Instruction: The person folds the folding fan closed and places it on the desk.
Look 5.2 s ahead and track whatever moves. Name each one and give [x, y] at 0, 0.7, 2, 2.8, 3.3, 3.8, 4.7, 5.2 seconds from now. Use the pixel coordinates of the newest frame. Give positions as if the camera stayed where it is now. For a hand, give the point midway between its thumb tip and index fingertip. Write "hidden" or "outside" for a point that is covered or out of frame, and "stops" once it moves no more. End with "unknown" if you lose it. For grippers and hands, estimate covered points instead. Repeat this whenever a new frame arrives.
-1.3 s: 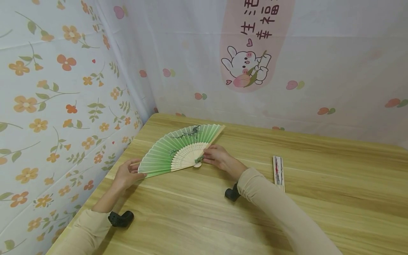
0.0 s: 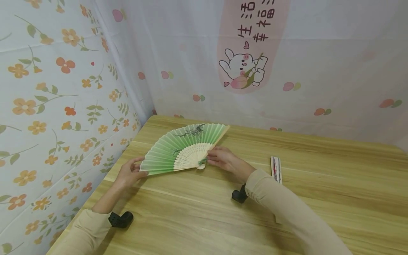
green folding fan: [187, 147] [192, 146] [203, 144] [212, 137] [217, 136] [223, 134] [230, 132] [231, 131]
left hand: [147, 165] [146, 161] [154, 153] [162, 149] [166, 148] [171, 144] [178, 140] [179, 140]
right hand: [210, 152] [215, 155] [231, 152] [239, 150] [244, 150] [250, 148] [256, 149] [258, 149]

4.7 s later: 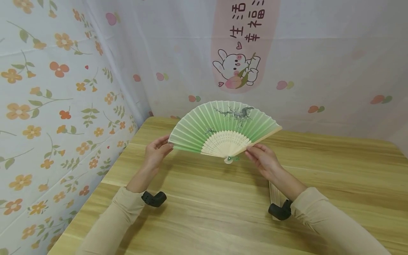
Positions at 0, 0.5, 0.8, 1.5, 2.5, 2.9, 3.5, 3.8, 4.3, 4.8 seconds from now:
green folding fan: [225, 131] [226, 131] [227, 130] [229, 129] [231, 129] [231, 129] [231, 129] [234, 128] stops
left hand: [173, 140] [174, 141] [175, 140] [177, 139] [178, 136] [179, 137] [177, 138] [178, 137] stops
right hand: [251, 147] [253, 148] [254, 148] [254, 147] [260, 146] [263, 146] [267, 145] [270, 144] [273, 143] [274, 144]

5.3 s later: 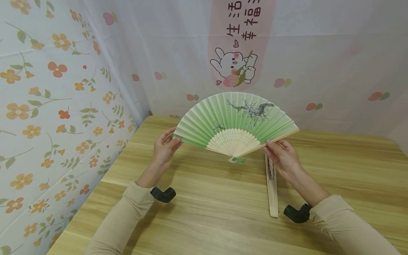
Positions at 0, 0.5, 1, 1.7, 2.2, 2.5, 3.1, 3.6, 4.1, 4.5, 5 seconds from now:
green folding fan: [235, 127] [235, 128] [235, 130] [235, 131] [233, 132] [233, 132] [234, 132] [234, 134] [235, 136] [235, 139] [235, 142]
right hand: [273, 141] [276, 142] [278, 140] [283, 137] [288, 137] [289, 135] [293, 138] stops

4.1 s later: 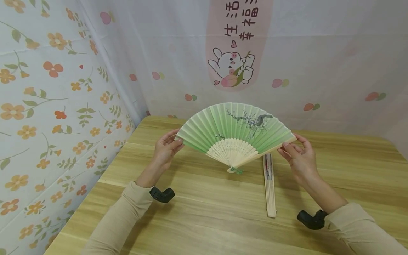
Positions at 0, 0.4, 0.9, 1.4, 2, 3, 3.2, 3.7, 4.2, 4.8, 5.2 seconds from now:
green folding fan: [233, 137] [233, 139] [233, 142] [233, 145] [233, 147] [234, 150] [233, 151] [233, 152] [232, 154] stops
left hand: [182, 135] [184, 136] [185, 136] [189, 135] [193, 134] [196, 133] [197, 133] [200, 133] [201, 133] [203, 133] [205, 133]
right hand: [291, 138] [291, 138] [289, 139] [285, 139] [282, 139] [277, 138] [276, 137] [274, 138] [272, 137] [270, 137] [268, 137]

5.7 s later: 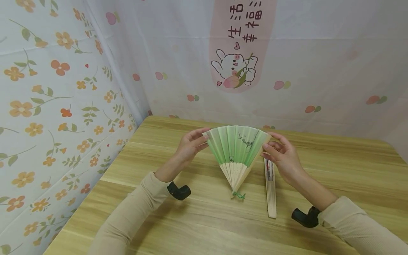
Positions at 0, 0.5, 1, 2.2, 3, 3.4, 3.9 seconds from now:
green folding fan: [235, 159] [236, 160] [235, 160] [236, 162] [236, 165] stops
left hand: [211, 133] [214, 133] [216, 132] [221, 130] [225, 133] stops
right hand: [268, 139] [267, 139] [265, 138] [260, 137] [255, 138] stops

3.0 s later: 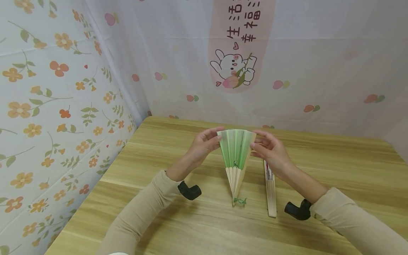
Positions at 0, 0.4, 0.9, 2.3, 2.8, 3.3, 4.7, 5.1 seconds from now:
green folding fan: [235, 165] [235, 165] [235, 168] [236, 170] [236, 171] [236, 172] stops
left hand: [225, 133] [226, 133] [227, 133] [234, 136] [235, 136] [235, 137] [239, 139] [239, 140]
right hand: [254, 138] [253, 138] [252, 139] [249, 141] [246, 143] [244, 145] stops

